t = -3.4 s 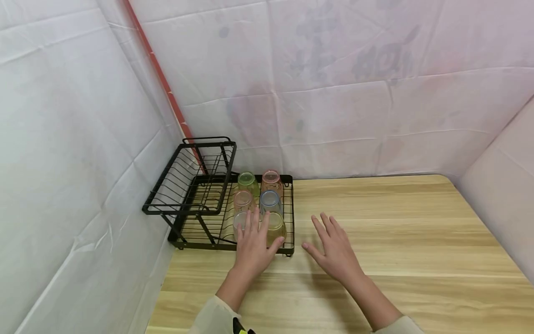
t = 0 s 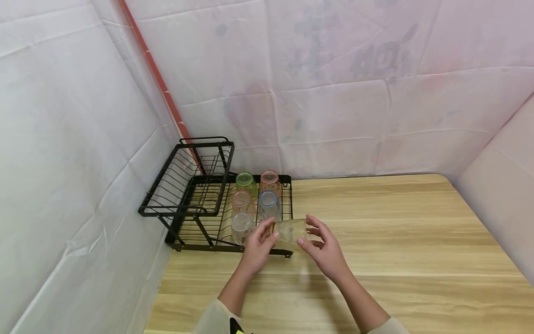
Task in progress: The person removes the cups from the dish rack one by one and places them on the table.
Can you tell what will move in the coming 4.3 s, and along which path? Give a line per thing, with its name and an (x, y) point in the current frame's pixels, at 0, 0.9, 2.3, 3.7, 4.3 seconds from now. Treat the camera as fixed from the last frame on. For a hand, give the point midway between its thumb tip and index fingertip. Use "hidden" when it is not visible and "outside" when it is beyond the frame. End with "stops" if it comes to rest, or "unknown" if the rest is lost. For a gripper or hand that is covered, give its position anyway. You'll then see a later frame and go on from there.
yellow translucent cup: (290, 233) (308, 235) (329, 240) (395, 233) (410, 228)
left hand: (285, 227) (310, 229) (336, 234) (382, 245) (395, 245)
right hand: (311, 229) (314, 235) (340, 240) (411, 231) (429, 225)

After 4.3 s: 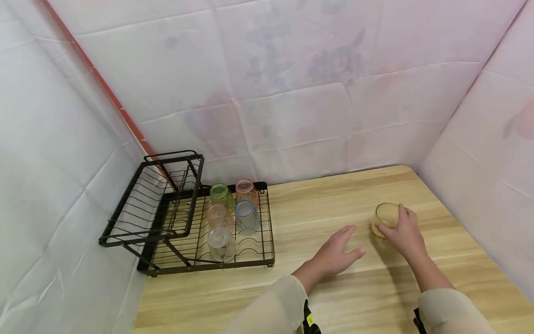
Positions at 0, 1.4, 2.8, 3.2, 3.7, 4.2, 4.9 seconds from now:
yellow translucent cup: (385, 220) (392, 214) (404, 212) (402, 212) (409, 215) stops
clear colorless cup: (221, 244) (221, 244) (226, 243) (227, 243) (227, 242) (230, 241) (240, 241)
left hand: (372, 239) (255, 228) (238, 233) (237, 234) stops
right hand: (401, 215) (410, 207) (420, 204) (414, 200) (379, 210) (336, 225) (296, 235)

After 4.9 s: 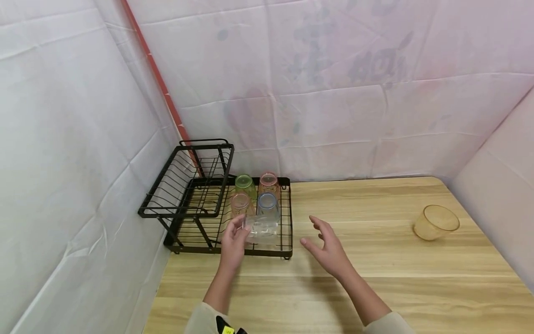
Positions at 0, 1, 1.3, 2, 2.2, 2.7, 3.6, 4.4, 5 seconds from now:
clear colorless cup: (260, 229) (284, 239) (284, 240) (285, 241) (286, 240) (290, 240) (295, 244) (302, 240) (318, 241)
left hand: (254, 223) (278, 234) (280, 235) (289, 239) (291, 239) (296, 237) (308, 244) (307, 239) (296, 225)
right hand: (314, 230) (304, 237) (304, 237) (304, 240) (303, 240) (304, 240) (305, 245) (311, 241) (325, 240)

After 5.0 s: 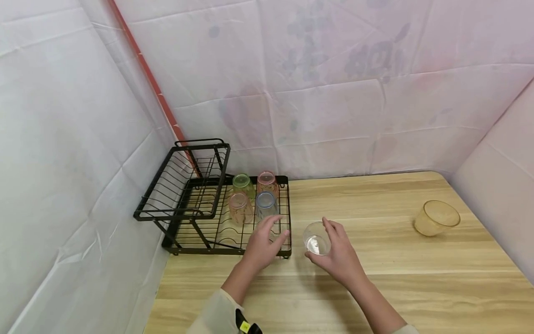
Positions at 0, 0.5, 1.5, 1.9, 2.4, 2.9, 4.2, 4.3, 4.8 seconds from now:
clear colorless cup: (316, 240) (338, 244) (369, 233) (383, 226) (392, 223) (394, 223) stops
pale peach translucent cup: (239, 208) (239, 208) (241, 208) (241, 211) (242, 215) (242, 219) (244, 223) stops
left hand: (294, 225) (264, 209) (254, 205) (251, 207) (251, 211) (254, 219) (258, 221) stops
right hand: (324, 238) (347, 243) (382, 231) (395, 223) (405, 219) (408, 218) (411, 214) stops

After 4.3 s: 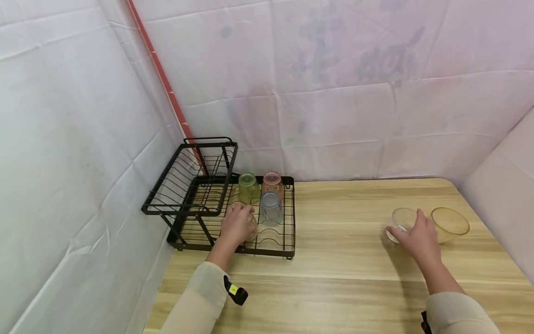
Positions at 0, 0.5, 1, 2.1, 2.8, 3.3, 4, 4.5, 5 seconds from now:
pale peach translucent cup: (248, 222) (249, 223) (249, 223) (257, 228) (273, 233) (286, 241) (290, 246) stops
left hand: (262, 220) (263, 220) (261, 220) (261, 225) (271, 234) (284, 243) (289, 246) stops
right hand: (418, 220) (417, 218) (415, 215) (338, 231) (325, 236) (315, 243) (309, 245) stops

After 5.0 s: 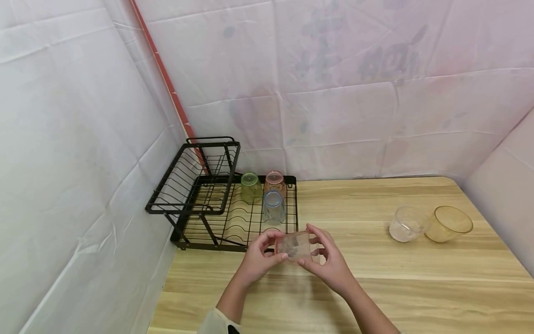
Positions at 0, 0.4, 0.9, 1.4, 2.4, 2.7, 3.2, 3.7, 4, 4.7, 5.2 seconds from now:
pale peach translucent cup: (295, 247) (300, 250) (304, 253) (302, 256) (326, 253) (336, 247) (348, 238) (357, 228) (360, 226) (364, 225) (364, 224)
left hand: (295, 247) (295, 249) (303, 249) (307, 249) (306, 237) (301, 227) (293, 212) (291, 202) stops
right hand: (311, 245) (310, 247) (306, 254) (305, 259) (329, 254) (341, 248) (353, 238) (362, 228) (366, 224) (369, 220) (371, 220)

